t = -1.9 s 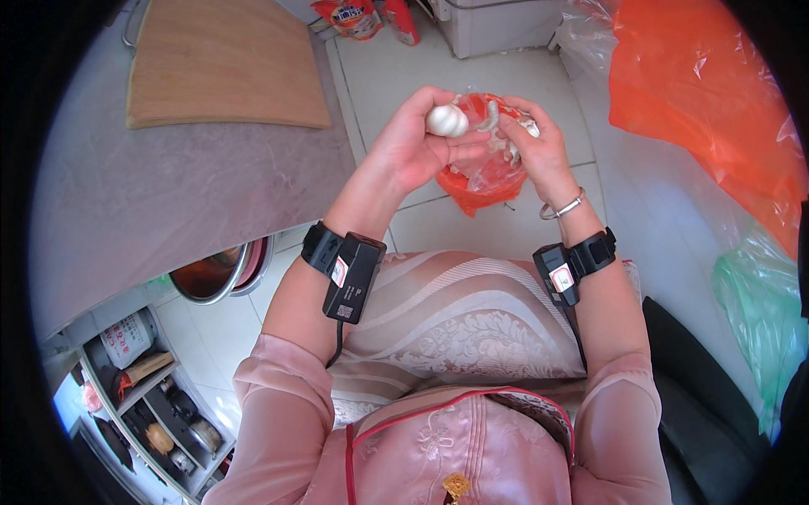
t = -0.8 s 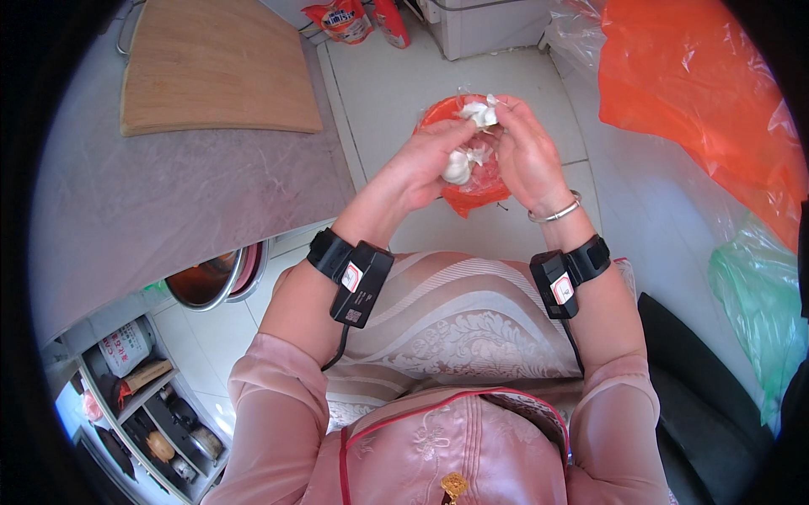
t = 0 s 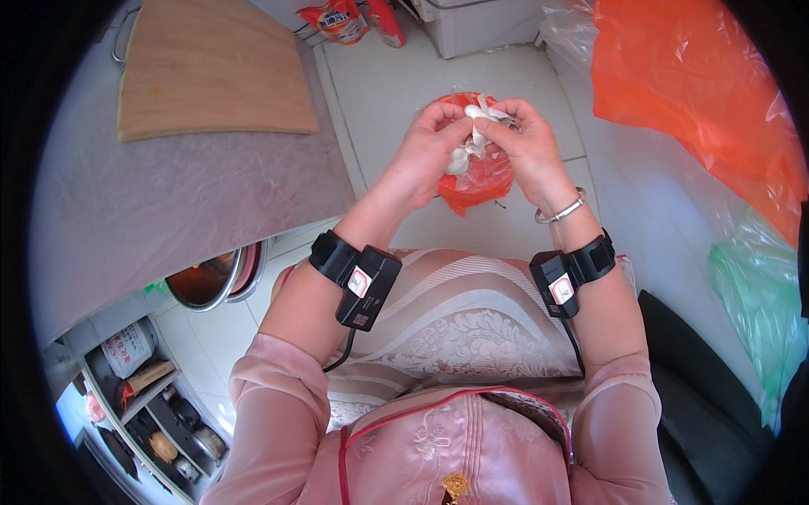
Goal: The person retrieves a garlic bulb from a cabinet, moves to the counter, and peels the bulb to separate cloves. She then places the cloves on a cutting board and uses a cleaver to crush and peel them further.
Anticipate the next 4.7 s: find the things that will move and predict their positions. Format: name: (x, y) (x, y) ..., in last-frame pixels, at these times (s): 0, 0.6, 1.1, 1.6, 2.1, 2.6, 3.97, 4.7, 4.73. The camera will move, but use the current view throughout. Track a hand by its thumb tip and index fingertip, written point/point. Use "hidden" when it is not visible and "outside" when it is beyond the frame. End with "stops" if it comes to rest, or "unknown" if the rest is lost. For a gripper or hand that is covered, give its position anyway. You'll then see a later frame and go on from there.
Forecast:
white garlic bulb: (458, 160) (455, 153) (451, 153) (435, 152) (430, 147) hidden (413, 89) (413, 104) (414, 106)
left hand: (468, 114)/(469, 117) (473, 115)/(470, 102) (476, 127)/(478, 106) (463, 113)/(468, 110) (454, 106)/(457, 98) (459, 115)/(457, 106) (458, 74)/(453, 64) (449, 91)/(447, 83) (450, 92)/(447, 84)
right hand: (479, 117)/(485, 109) (486, 113)/(488, 104) (483, 117)/(483, 113) (499, 119)/(493, 112) (491, 146)/(488, 138) (493, 110)/(486, 116) (473, 172)/(474, 149) (483, 145)/(482, 137) (486, 145)/(484, 138)

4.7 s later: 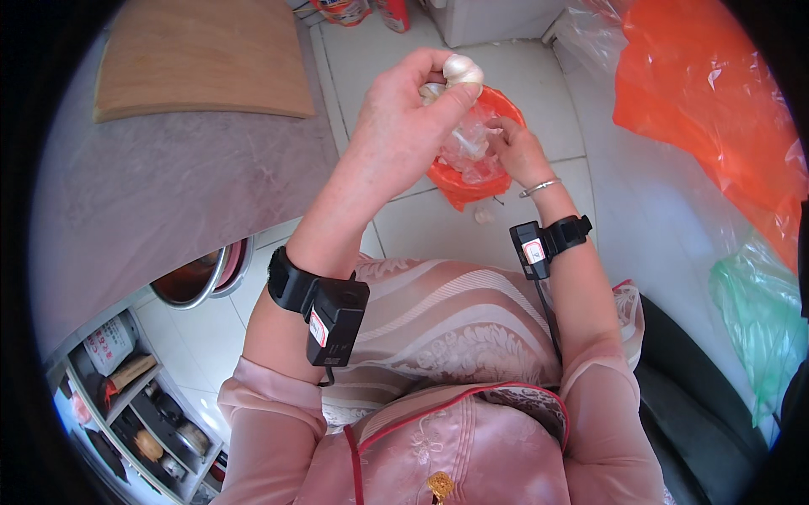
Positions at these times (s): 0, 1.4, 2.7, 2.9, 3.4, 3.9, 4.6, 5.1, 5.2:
white garlic bulb: (431, 93) (457, 100) (432, 92) (438, 83) (469, 205) (487, 307) outside outside outside
left hand: (475, 82)/(469, 73) (507, 97)/(492, 86) (480, 83)/(473, 70) (481, 75)/(474, 64) (524, 165)/(517, 145) (482, 248)/(506, 277) outside outside outside
right hand: (489, 140)/(487, 132) (522, 205)/(527, 205) (518, 199)/(523, 201) (545, 144)/(548, 146) (540, 142)/(519, 139) (614, 290)/(593, 298) outside outside outside

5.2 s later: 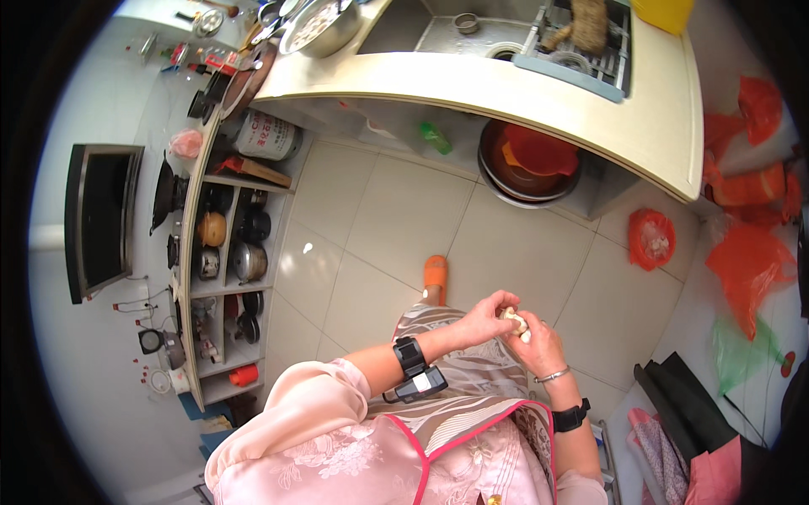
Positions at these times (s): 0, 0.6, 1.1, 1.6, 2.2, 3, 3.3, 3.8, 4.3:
white garlic bulb: (517, 324) (372, 247) (352, 125) hidden hidden hidden hidden hidden hidden
left hand: (518, 323)/(517, 302) (348, 266)/(353, 261) (285, 290)/(288, 290) (269, 227)/(272, 227) (221, 119)/(233, 116) (220, 102)/(227, 100) (226, 100)/(235, 96) (234, 90)/(239, 88) (237, 90)/(240, 89)
right hand: (506, 333)/(518, 314) (364, 252)/(379, 240) (350, 125)/(356, 128) (350, 100)/(354, 104) (229, 103)/(235, 112) (225, 98)/(230, 101) (252, 88)/(256, 81) (237, 86)/(241, 84) (237, 89)/(242, 86)

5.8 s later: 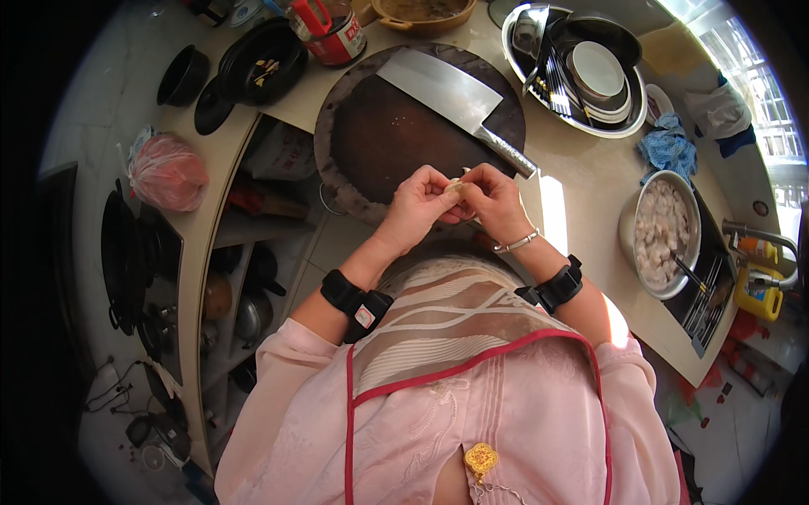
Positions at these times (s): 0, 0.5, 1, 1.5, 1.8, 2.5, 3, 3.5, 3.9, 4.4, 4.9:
steel cleaver: (446, 96) (446, 96) (445, 94) (492, 122) (513, 134) (508, 141) (481, 119) (499, 126) (527, 139) (517, 157) (513, 157)
garlic clove: hidden (463, 157) (463, 146) (463, 146) (463, 146) (463, 146) (463, 146) (463, 146) (448, 105) stops
garlic clove: hidden hidden (470, 177) (470, 177) (470, 177) hidden hidden hidden hidden (402, 142) (458, 105)
garlic clove: hidden (443, 158) (380, 147) stops
left hand: (454, 188)/(451, 187) (432, 167)/(436, 151) (328, 180)/(319, 183) (334, 180)/(325, 180) (410, 155)/(407, 141) (475, 179)/(470, 164) (402, 156)/(398, 141) (429, 152)/(425, 137) (452, 111)/(446, 96) (410, 155)/(403, 146) (433, 162)/(427, 140)
right hand: (462, 183)/(460, 185) (469, 164)/(468, 158) (511, 163)/(515, 142) (538, 198)/(544, 184) (538, 219)/(548, 223) (540, 229)/(547, 225) (537, 216)/(543, 205) (536, 225)/(542, 223) (552, 241)/(556, 238) (550, 250)/(552, 243) (553, 252)/(557, 242)

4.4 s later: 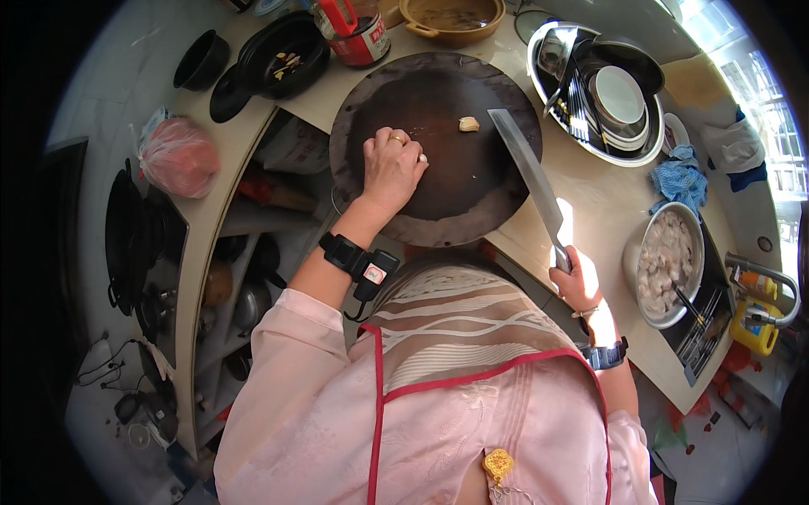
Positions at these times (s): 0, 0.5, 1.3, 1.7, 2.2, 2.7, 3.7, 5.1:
steel cleaver: (531, 177) (528, 177) (539, 180) (538, 194) (543, 198) (531, 193) (550, 181) (527, 180)
garlic clove: (422, 159) (452, 120) stops
garlic clove: (469, 201) (469, 201) (469, 201) (407, 166) (494, 181) (482, 180) (480, 151) (468, 125)
left hand: (425, 166)/(419, 156) (448, 175)/(444, 152) (486, 180)/(486, 157) (407, 161)/(408, 150) (488, 181)/(487, 173) (480, 181)/(477, 170) (480, 160)/(477, 145) (433, 163)/(430, 145)
right hand: (555, 272)/(557, 264) (557, 274)/(563, 264) (557, 282)/(563, 282) (560, 288)/(561, 277) (560, 291)/(563, 286) (561, 284)/(563, 270) (561, 277)/(566, 277) (563, 284)/(568, 268)

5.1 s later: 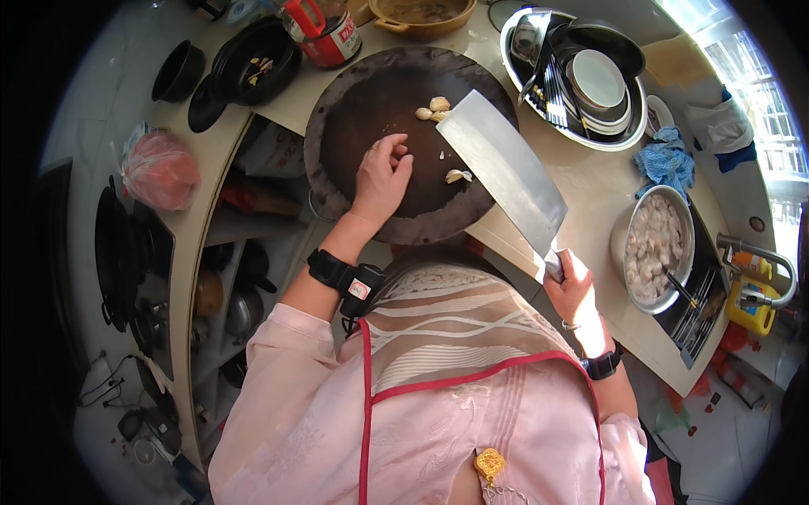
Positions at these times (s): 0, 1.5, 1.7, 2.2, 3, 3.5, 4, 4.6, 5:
steel cleaver: (506, 170) (474, 94) stops
garlic clove: (455, 175) (442, 172) (456, 169) (461, 178) (476, 184) (475, 170) (470, 166) (429, 156) hidden
left hand: (408, 159)/(404, 141) (447, 174)/(445, 163) (459, 173)/(457, 160) (460, 181)/(461, 172) (483, 191)/(486, 177) (470, 165)/(479, 162) (462, 161)/(468, 151) (421, 146)/(424, 149) (416, 123)/(413, 110)
right hand: (549, 274)/(553, 258) (469, 170)/(475, 162) (464, 166)/(463, 168) (469, 178)/(467, 182) (490, 183)/(483, 188) (506, 170)/(496, 173) (503, 166)/(490, 170) (475, 178)/(473, 173) (484, 185)/(472, 181)

